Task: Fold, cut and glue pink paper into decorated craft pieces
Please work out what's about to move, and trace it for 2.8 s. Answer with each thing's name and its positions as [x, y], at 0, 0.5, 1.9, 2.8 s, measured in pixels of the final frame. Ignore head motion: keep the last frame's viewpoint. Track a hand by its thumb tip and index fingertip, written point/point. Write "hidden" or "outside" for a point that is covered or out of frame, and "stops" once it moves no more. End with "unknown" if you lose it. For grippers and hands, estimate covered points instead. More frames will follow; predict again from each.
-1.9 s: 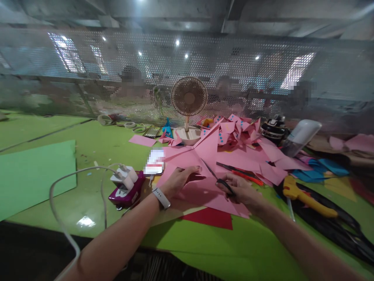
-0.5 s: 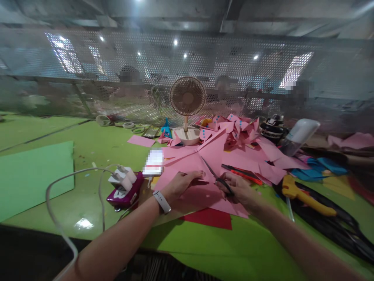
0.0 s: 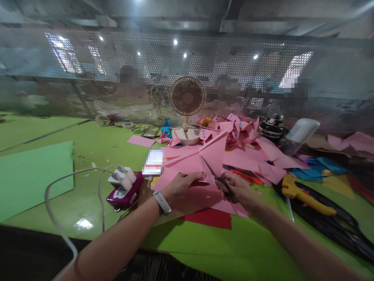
black-handled scissors: [216, 178] [216, 178] [217, 178] [239, 169]
folded pink paper piece: [203, 165] [204, 165] [204, 166] [191, 165]
left hand: [203, 174]/[206, 180] [203, 177]/[209, 181] [200, 182]/[207, 183] [197, 169]/[201, 172]
right hand: [215, 182]/[222, 186] [215, 183]/[223, 186] [215, 184]/[217, 181] [240, 171]/[244, 172]

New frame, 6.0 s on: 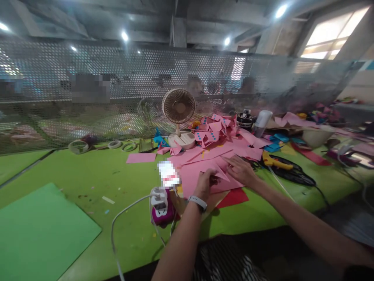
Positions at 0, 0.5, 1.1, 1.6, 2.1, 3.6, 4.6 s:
folded pink paper piece: [217, 173] [221, 178] [225, 176] [228, 183] [222, 185] [220, 182] [220, 183]
left hand: [215, 171]/[216, 175] [217, 172]/[217, 176] [217, 173]/[217, 176] [223, 174]/[228, 183] [227, 194]/[217, 177] [228, 195]/[220, 178] unknown
right hand: [229, 167]/[222, 157] [235, 178]/[224, 173] [235, 177]/[228, 176] [234, 179]/[227, 178] [230, 180]/[227, 182] [221, 174]/[224, 179] [221, 174]/[223, 179]

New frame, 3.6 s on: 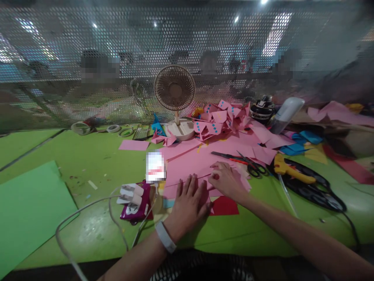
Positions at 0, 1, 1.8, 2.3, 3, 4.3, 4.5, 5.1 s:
folded pink paper piece: [207, 187] [207, 186] [207, 186] [207, 187] [208, 187] [215, 191] stops
right hand: [211, 177]/[213, 182] [210, 177]/[212, 182] [210, 178]/[212, 183] [210, 178]/[213, 179] [214, 199]/[208, 179] [226, 211]/[216, 183] [227, 211]/[217, 184] [233, 209]/[224, 186]

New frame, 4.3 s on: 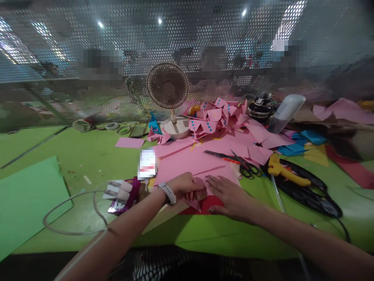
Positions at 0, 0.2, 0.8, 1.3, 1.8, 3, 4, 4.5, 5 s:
folded pink paper piece: [202, 191] [202, 192] [202, 191] [192, 192] [188, 192] [190, 190] [192, 189] stops
left hand: [208, 189]/[195, 200] [206, 190]/[192, 200] [200, 190]/[188, 203] [183, 204]/[184, 180] [184, 207]/[185, 182] [186, 213]/[194, 191] [189, 219]/[193, 191] [190, 217]/[195, 191] [187, 209]/[194, 188]
right hand: [211, 212]/[205, 183] [211, 211]/[205, 184] [218, 210]/[212, 186] [206, 200]/[199, 176] [199, 196]/[192, 191] [192, 186]/[195, 184] [201, 201]/[195, 182] stops

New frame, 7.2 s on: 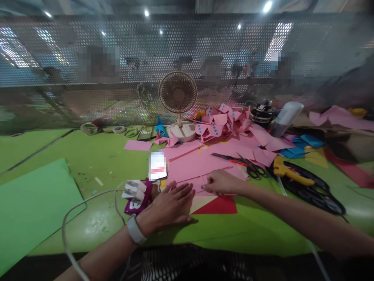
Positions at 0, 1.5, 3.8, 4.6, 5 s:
folded pink paper piece: [199, 188] [203, 186] [205, 185] stops
left hand: [194, 223]/[197, 191] [205, 190]/[195, 204] [201, 192]/[208, 180] [207, 200]/[210, 181] [210, 209]/[214, 185]

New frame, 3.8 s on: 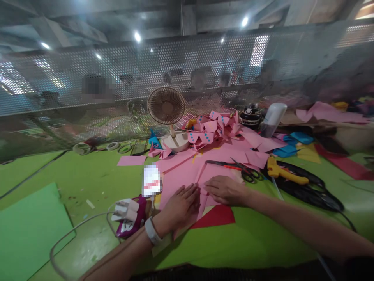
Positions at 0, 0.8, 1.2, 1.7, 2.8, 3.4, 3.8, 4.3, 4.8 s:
folded pink paper piece: [201, 197] [201, 199] [203, 199] [202, 199] [202, 197] [208, 201] stops
left hand: [197, 205]/[203, 191] [203, 212]/[205, 191] [207, 222]/[209, 195] unknown

